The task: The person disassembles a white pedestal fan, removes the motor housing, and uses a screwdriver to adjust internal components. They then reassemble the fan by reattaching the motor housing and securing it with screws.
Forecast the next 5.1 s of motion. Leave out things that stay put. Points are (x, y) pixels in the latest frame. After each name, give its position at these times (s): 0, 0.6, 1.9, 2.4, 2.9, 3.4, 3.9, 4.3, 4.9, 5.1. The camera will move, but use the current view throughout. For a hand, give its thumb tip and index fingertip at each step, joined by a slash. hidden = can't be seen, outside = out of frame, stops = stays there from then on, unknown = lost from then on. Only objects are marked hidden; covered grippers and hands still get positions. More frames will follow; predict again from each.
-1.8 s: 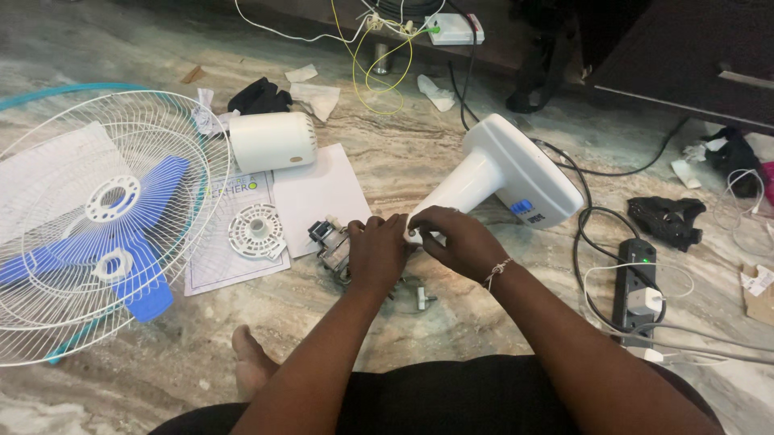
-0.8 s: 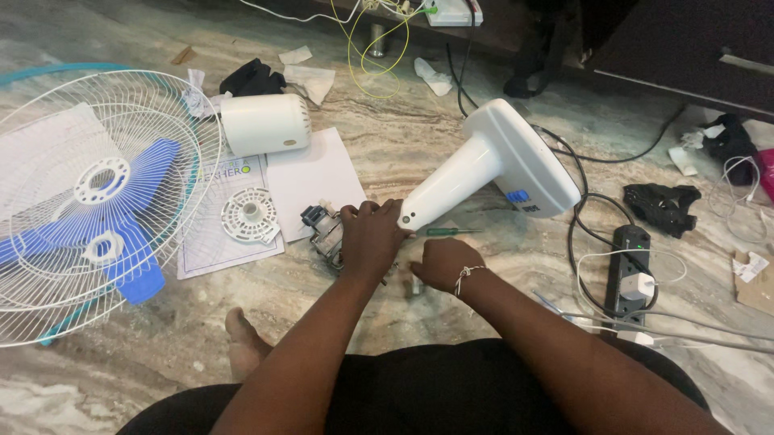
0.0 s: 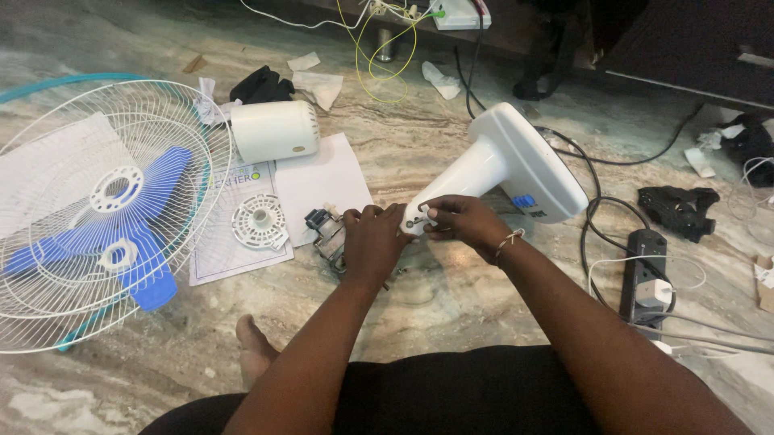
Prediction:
white knob with bolt: (428, 215) (424, 212) (412, 219) (411, 222) (418, 215) (414, 222) (415, 222) (413, 218) (411, 221) (415, 225)
right hand: (431, 212)/(426, 212) (425, 213)/(425, 205) (412, 227)/(415, 215) (412, 225)/(436, 230) (415, 227)/(420, 196) (426, 229)/(413, 209) (428, 230)/(414, 213) (419, 228)/(432, 221) (417, 217)/(413, 203) (430, 234)/(408, 215)

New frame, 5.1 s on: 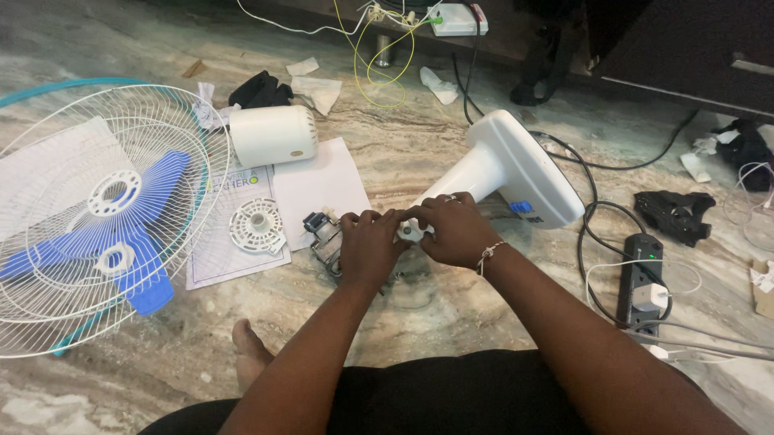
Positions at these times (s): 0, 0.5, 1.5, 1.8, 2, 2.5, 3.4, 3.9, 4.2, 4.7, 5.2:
right hand: (428, 238)/(406, 219) (412, 237)/(426, 223) (426, 238)/(408, 224) (423, 241)/(405, 229) (420, 242)/(409, 225) (408, 233)/(412, 219) (404, 228)/(399, 207) (425, 241)/(402, 218) (419, 242)/(408, 221) (414, 240)/(416, 225) (410, 239)/(407, 221)

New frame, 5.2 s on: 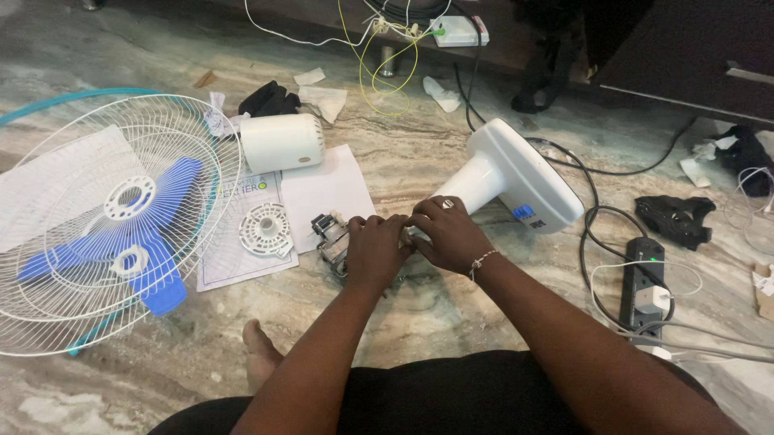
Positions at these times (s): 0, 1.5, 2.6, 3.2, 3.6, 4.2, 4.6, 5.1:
right hand: (415, 241)/(413, 223) (406, 233)/(403, 215) (405, 226)/(428, 233) (408, 222)/(423, 236) (413, 238)/(418, 222) (424, 235)/(405, 225) (420, 237)/(416, 221) (412, 233)/(413, 223)

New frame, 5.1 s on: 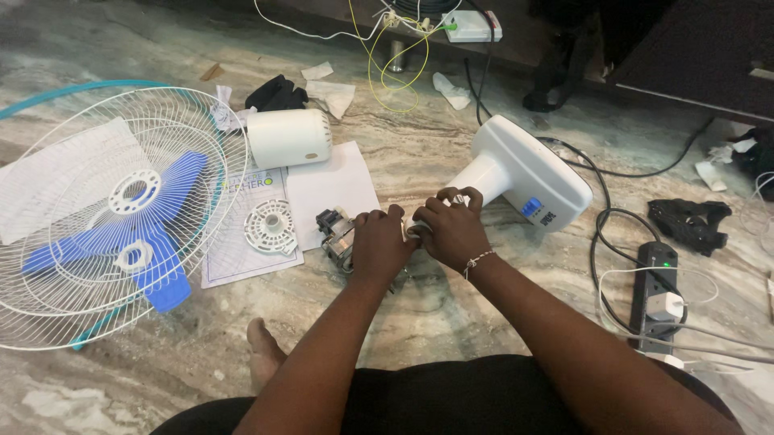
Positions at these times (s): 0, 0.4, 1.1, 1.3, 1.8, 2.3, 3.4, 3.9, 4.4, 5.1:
white fan stand with base: (504, 176) (504, 177) (500, 174) (498, 167) (499, 166) (496, 170) (521, 173) (543, 171) (550, 165) (560, 156)
metal fan motor: (346, 242) (347, 242) (348, 240) (347, 234) (348, 233) (348, 237) (364, 220) (398, 180) (402, 178) (428, 182)
white knob with bolt: (415, 226) (399, 218) (399, 218) (399, 218) (399, 218) (399, 218) hidden hidden hidden hidden
white motor housing: (288, 138) (288, 138) (288, 138) (286, 132) (311, 129) (302, 129) (258, 174) (309, 182) (351, 200) (332, 178)
left hand: (418, 242)/(401, 215) (412, 234)/(404, 200) (301, 174)/(254, 156) (301, 162)/(246, 144) (318, 165)/(294, 158) (299, 126)/(287, 123) (243, 199)/(246, 181) (300, 207)/(287, 164) (357, 238)/(342, 220) (350, 209)/(327, 184)
right hand: (420, 231)/(421, 220) (414, 232)/(412, 187) (404, 258)/(376, 239) (402, 258)/(375, 245) (391, 267)/(371, 254) (384, 277)/(366, 272) (393, 206)/(390, 202) (452, 147)/(444, 149) (453, 140)/(444, 144) (489, 128)/(476, 137)

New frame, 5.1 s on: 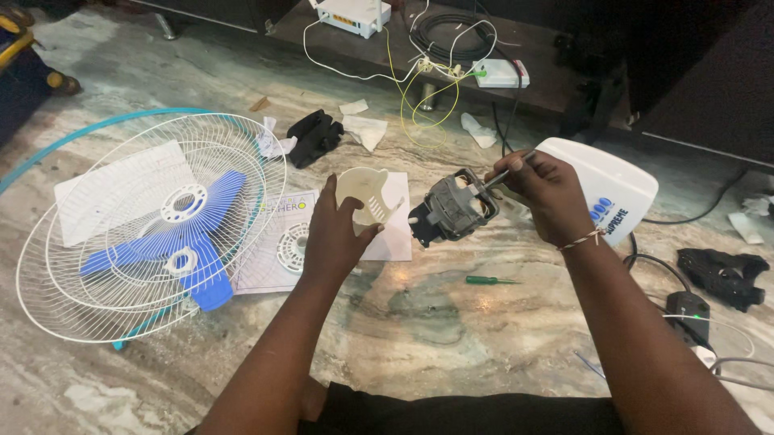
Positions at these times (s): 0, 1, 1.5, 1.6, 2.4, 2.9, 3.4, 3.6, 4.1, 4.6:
white fan stand with base: (582, 191) (558, 183) (573, 192) (572, 192) (572, 189) (569, 188) (570, 181) (573, 183) (560, 169) (556, 173)
metal fan motor: (453, 208) (423, 248) (430, 240) (432, 239) (425, 236) (425, 236) (429, 237) (434, 240) (434, 252) (428, 253)
white motor housing: (365, 199) (346, 197) (353, 207) (361, 205) stops
left hand: (379, 229)/(360, 205) (368, 229)/(378, 211) (389, 241)/(393, 234) (411, 252)/(413, 233) (421, 254)/(407, 222) (425, 252)/(407, 221) (431, 240)/(413, 220) (425, 225)/(415, 223) (406, 230)/(424, 247) (406, 235)/(419, 254)
right hand: (513, 161)/(501, 169) (435, 219)/(433, 220) (445, 214)/(440, 213) (443, 214)/(438, 211) (476, 217)/(457, 202) (475, 236)/(466, 222) (471, 229)/(469, 226) (472, 229)/(470, 230) (466, 228)/(465, 228) (457, 231)/(454, 227)

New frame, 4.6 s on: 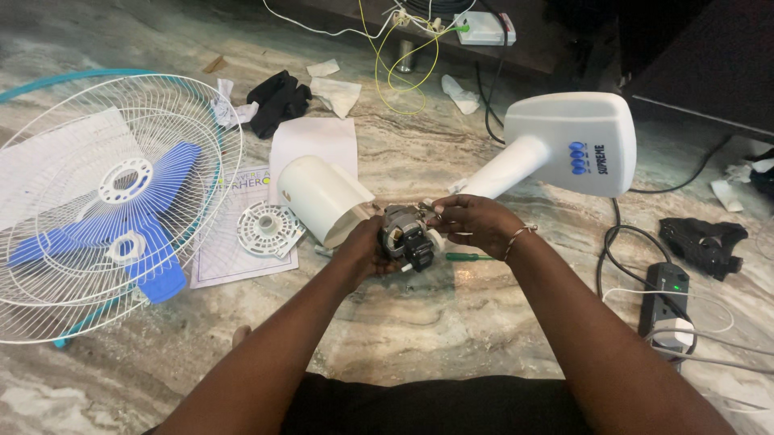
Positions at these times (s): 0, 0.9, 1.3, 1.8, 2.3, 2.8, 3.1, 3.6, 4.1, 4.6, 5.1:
white fan stand with base: (543, 150) (527, 136) (531, 145) (534, 147) (538, 154) (543, 159) (541, 160) (544, 173) (541, 175) (554, 127) (546, 85)
metal fan motor: (408, 234) (394, 217) (390, 209) (390, 203) (395, 190) (391, 191) (391, 192) (383, 191) (383, 194) (379, 199) (380, 206)
left hand: (384, 216)/(398, 235) (369, 192)/(385, 227) (364, 181)/(382, 222) (361, 174)/(389, 218) (413, 197)/(391, 157) (401, 193)/(392, 160) (406, 192)/(398, 160) (395, 196)/(387, 169) (390, 197)/(384, 170) (394, 198)/(376, 165) (381, 203)/(374, 174)
right hand: (439, 212)/(436, 207) (429, 207)/(420, 174) (415, 208)/(417, 167) (415, 195)/(415, 174) (415, 187)/(417, 176) (412, 185)/(412, 171) (413, 187)/(413, 170) (413, 196)/(413, 169) (508, 172)/(489, 190) (503, 140)/(496, 149) (486, 135)/(489, 124)

